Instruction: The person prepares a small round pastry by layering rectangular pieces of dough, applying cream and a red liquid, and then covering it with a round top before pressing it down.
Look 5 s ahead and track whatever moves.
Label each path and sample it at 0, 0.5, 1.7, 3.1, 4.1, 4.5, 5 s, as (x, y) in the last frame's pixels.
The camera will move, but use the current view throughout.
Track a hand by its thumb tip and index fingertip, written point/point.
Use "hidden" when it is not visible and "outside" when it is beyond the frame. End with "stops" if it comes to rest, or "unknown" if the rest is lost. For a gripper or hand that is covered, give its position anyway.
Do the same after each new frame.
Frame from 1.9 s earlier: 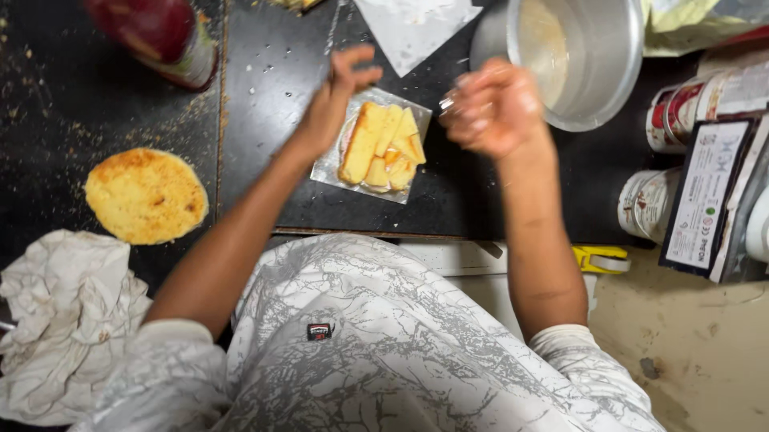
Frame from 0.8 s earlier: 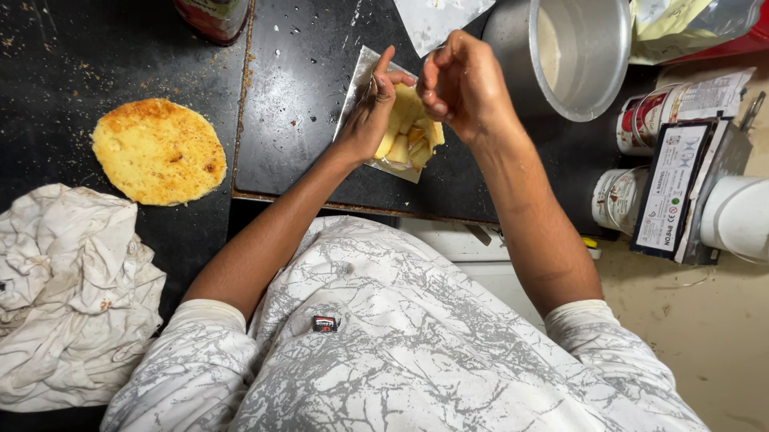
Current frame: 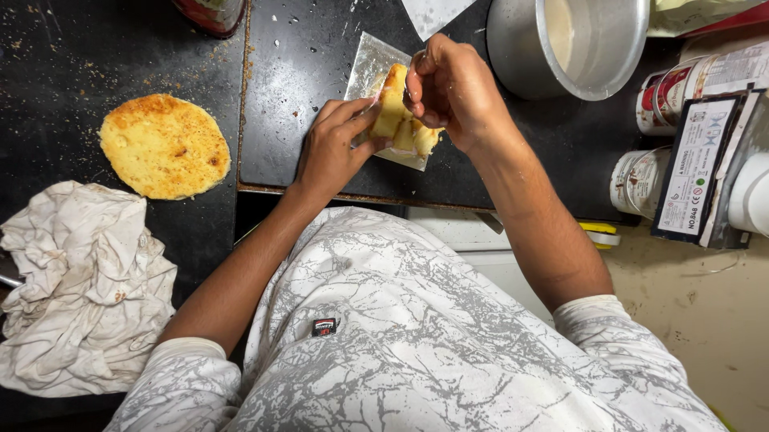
metal pot: (568, 43) (568, 43) (568, 43) (612, 14) (613, 55) stops
left hand: (386, 144)/(378, 106) (385, 138)/(380, 108) (425, 137)/(419, 101) outside (460, 7)/(454, 31) (463, 16)/(452, 41) (452, 98)/(470, 95)
right hand: (432, 56)/(424, 89) (431, 76)/(427, 108) (501, 72)/(482, 104) (571, 43)/(582, 58) (490, 38)/(484, 74) (488, 30)/(485, 71) (508, 81)/(497, 114)

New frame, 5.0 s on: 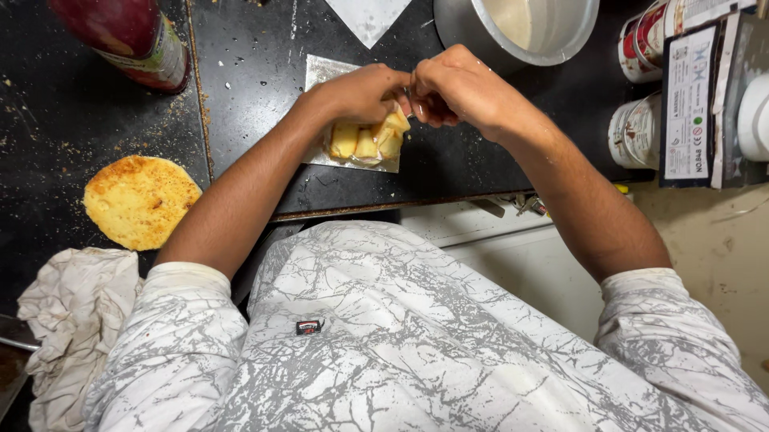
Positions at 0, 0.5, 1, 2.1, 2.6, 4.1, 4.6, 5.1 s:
metal pot: (517, 30) (517, 30) (517, 30) (522, 30) outside (516, 24) stops
left hand: (397, 106)/(416, 97) (400, 118)/(412, 97) (388, 133)/(405, 106) (474, 3)/(442, 18) outside (389, 124)/(392, 94) (402, 129)/(403, 113) (363, 107)/(368, 73)
right hand: (422, 78)/(423, 112) (424, 98)/(426, 132) (423, 103)/(422, 134) unknown

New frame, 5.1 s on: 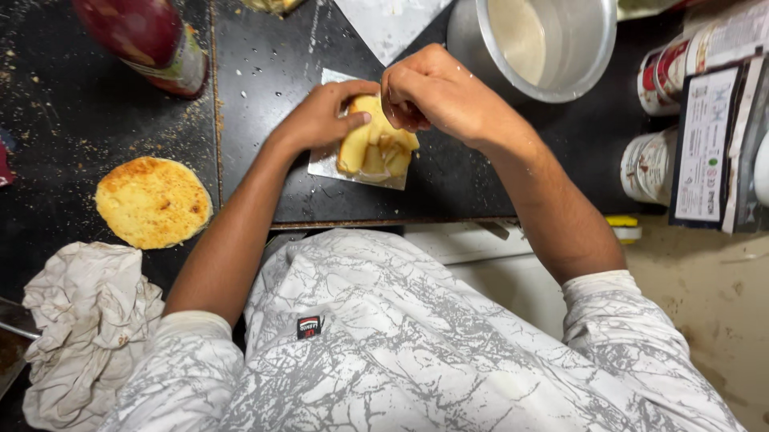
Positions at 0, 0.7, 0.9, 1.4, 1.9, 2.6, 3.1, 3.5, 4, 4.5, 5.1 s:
metal pot: (535, 44) (535, 44) (535, 44) outside outside (513, 38) stops
left hand: (375, 120)/(382, 87) (363, 106)/(366, 78) (370, 103)/(372, 76) (518, 5)/(501, 11) outside/(495, 15) (383, 102)/(399, 87) (401, 119)/(408, 98) (403, 143)/(409, 133) (388, 149)/(400, 118) (361, 166)/(335, 114) (345, 147)/(339, 131)
right hand: (398, 81)/(409, 118) (363, 68)/(371, 104) (402, 60)/(387, 78) (533, 12)/(529, 20) (516, 50)/(520, 64) (394, 55)/(400, 80) (417, 84)/(422, 112) (417, 88)/(424, 118) (414, 101)/(417, 132) (369, 110)/(381, 143) (346, 109)/(358, 142)

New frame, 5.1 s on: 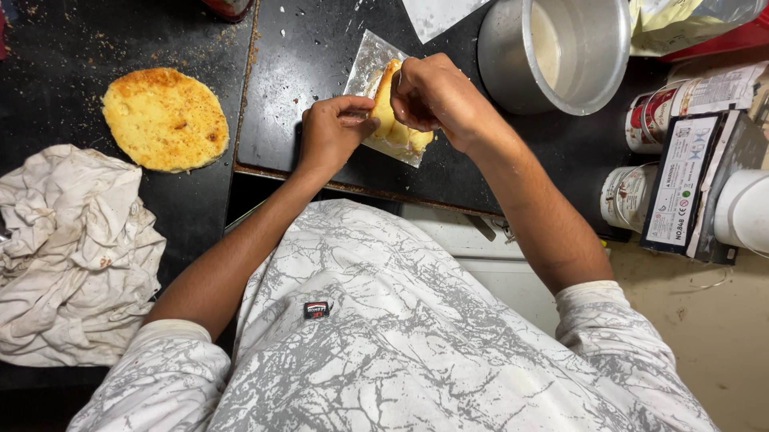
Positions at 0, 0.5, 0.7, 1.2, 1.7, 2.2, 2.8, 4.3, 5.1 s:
left hand: (376, 122)/(373, 105) (376, 115)/(372, 101) (382, 107)/(378, 88) (389, 86)/(383, 66) (389, 88)/(390, 70) (385, 92)/(380, 60) (415, 127)/(415, 79) (376, 108)/(360, 55) (386, 140)/(391, 113)
right hand: (408, 81)/(412, 116) (417, 66)/(419, 103) (423, 47)/(422, 87) (429, 38)/(425, 78) (433, 45)/(422, 72) (437, 103)/(432, 83) (437, 107)/(424, 86) (403, 128)/(420, 85) (411, 140)/(410, 116)

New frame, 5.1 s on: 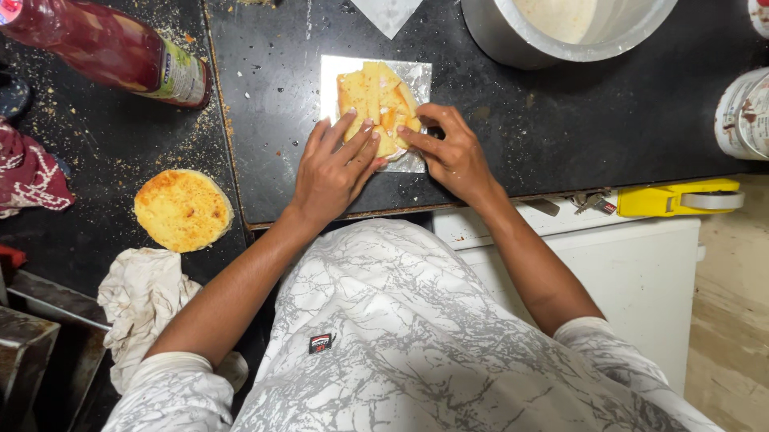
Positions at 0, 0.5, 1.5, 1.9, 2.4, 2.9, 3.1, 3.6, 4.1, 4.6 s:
left hand: (382, 163)/(378, 135) (387, 155)/(382, 137) (334, 108)/(317, 82) (333, 110)/(319, 103) (336, 102)/(317, 91) (353, 97)/(345, 74) (321, 116)/(306, 83) (172, 188)/(149, 173) (281, 110)/(258, 77) (338, 21)/(323, 6)
right hand: (413, 151)/(398, 131) (423, 152)/(398, 133) (378, 97)/(379, 72) (360, 92)/(363, 80) (355, 93)/(360, 87) (379, 116)/(380, 96) (374, 135)/(376, 113) (362, 133)/(367, 122) (418, 106)/(425, 85) (685, 104)/(699, 92)

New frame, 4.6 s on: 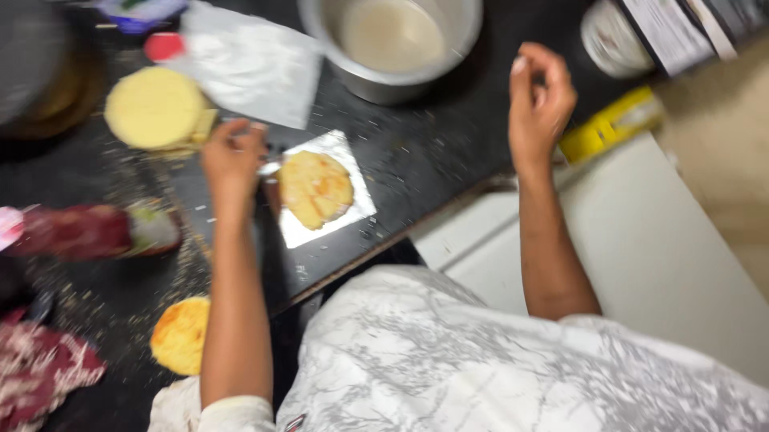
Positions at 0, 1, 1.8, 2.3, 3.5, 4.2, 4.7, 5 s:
long palette knife with blue handle: hidden hidden outside outside outside (413, 86) (388, 94) (371, 81)
plastic piping bag with white cream: (252, 65) (252, 65) (252, 65) (252, 65) (252, 65) (252, 65) (288, 56) (300, 68)
left hand: (259, 130)/(246, 126) (241, 150)/(231, 140) (157, 175)/(144, 148) outside (90, 193)/outside (317, 159)/(283, 144) (293, 100)/(295, 117) (315, 110)/(314, 129)
right hand: (517, 64)/(521, 52) (414, 148)/(415, 144) (364, 155)/(363, 146) (349, 161)/(347, 152) (269, 149)/(249, 113) (430, 112)/(413, 105) (419, 129)/(412, 102) (403, 116)/(397, 89)

